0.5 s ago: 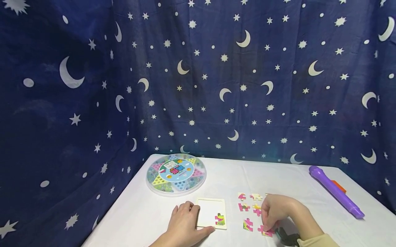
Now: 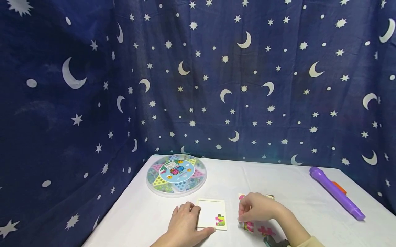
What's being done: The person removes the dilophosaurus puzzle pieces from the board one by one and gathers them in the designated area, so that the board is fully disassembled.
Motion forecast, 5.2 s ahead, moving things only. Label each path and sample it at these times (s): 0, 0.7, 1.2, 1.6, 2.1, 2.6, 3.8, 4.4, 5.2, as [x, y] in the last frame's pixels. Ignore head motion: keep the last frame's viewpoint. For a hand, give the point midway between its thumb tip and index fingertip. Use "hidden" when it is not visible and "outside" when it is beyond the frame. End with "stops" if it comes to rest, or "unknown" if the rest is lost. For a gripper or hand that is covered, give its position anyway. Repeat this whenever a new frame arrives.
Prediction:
pink and green puzzle piece: [220, 220] [220, 220] [221, 218] [221, 218] [221, 219] [222, 220] [224, 220] [239, 220] [264, 222]
right hand: [243, 222] [219, 219] [216, 223] [217, 226] [219, 224] [224, 222] [226, 222] [240, 218] [266, 221]

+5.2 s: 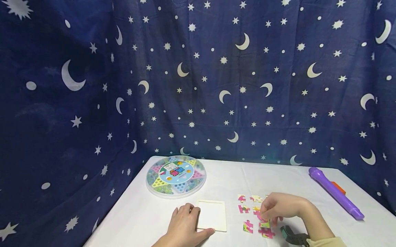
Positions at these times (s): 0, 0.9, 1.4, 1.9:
pink and green puzzle piece: [264, 222] [291, 235] [293, 237] [294, 238]
right hand: [265, 221] [293, 230] [294, 232] [296, 233]

